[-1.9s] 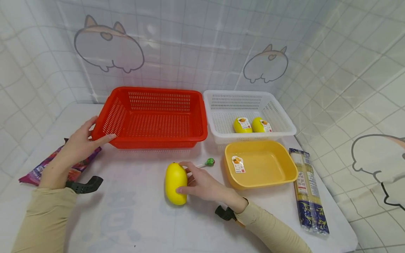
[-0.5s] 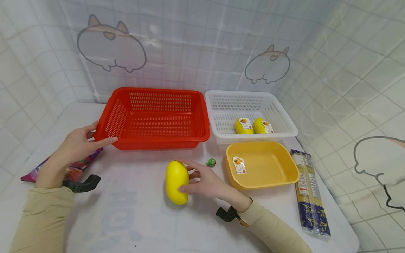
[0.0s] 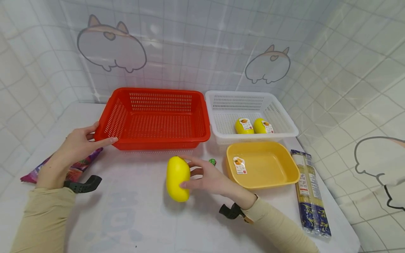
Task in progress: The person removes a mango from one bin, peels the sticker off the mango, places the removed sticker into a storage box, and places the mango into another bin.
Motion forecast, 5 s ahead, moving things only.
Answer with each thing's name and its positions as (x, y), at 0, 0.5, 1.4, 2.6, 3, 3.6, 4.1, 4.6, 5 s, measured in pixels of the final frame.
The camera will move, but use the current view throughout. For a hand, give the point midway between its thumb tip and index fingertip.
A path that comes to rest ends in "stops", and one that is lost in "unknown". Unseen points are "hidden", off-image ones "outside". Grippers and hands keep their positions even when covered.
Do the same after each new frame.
yellow mango: (178, 179) (175, 176) (169, 161) (158, 140) (154, 134) (147, 123) (141, 117) (135, 109) (142, 107)
right hand: (172, 172) (169, 168) (163, 152) (152, 130) (148, 124) (141, 113) (133, 108) (129, 100) (137, 98)

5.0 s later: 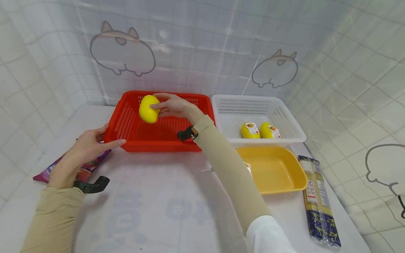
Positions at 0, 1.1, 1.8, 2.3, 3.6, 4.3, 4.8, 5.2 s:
yellow mango: (149, 109) (160, 126) stops
right hand: (145, 100) (153, 119) (154, 121) (153, 121) (154, 122) (157, 111) (161, 105) (168, 104)

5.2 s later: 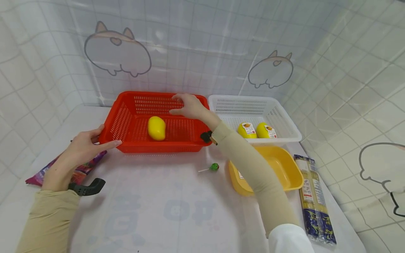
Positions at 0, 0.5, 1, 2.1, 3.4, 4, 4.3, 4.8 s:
right hand: (164, 105) (173, 99) (180, 99) (217, 113) (237, 121) (239, 130) stops

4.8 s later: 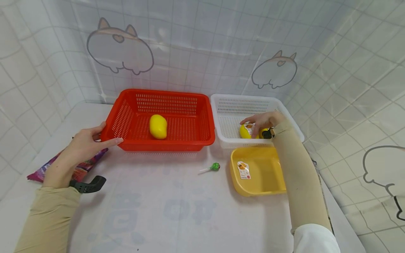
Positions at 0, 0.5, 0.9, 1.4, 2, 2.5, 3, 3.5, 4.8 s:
yellow mango: (249, 131) (248, 130) (246, 129) (245, 127) (242, 124) (242, 119) (242, 119) (241, 123) (214, 148)
white fruit sticker: (251, 128) (249, 126) (247, 124) (245, 122) (244, 118) (244, 114) (245, 113) (245, 117) (219, 143)
right hand: (242, 131) (239, 129) (238, 127) (236, 124) (235, 119) (236, 114) (236, 113) (237, 116) (209, 142)

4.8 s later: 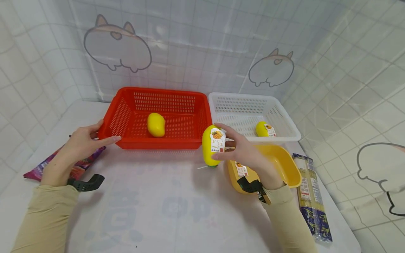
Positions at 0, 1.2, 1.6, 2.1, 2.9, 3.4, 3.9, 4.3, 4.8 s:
yellow mango: (213, 145) (186, 170) (180, 181) stops
white fruit sticker: (218, 141) (190, 165) (181, 177) (180, 178) (179, 175) (180, 175) stops
left hand: (103, 127) (103, 127) (104, 127) (104, 127) (106, 125) (153, 152) (172, 178) (176, 181) (178, 180)
right hand: (207, 140) (179, 165) (170, 177) (170, 179) (175, 179) (177, 181) (176, 186) (177, 187) (181, 175)

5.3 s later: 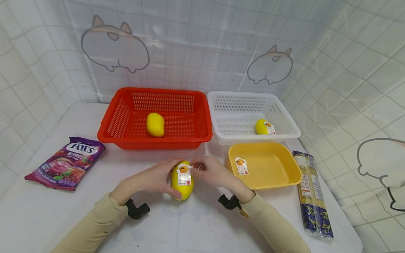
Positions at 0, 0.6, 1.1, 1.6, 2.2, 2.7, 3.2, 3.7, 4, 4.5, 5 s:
white fruit sticker: (185, 175) (185, 175) (185, 175) (185, 175) (184, 173) (184, 174) (183, 174) (184, 172) (191, 165) (195, 161) (200, 158)
right hand: (184, 171) (182, 171) (182, 170) (182, 170) (182, 169) (182, 170) (181, 170) (182, 167) (189, 160) (194, 161) (198, 157)

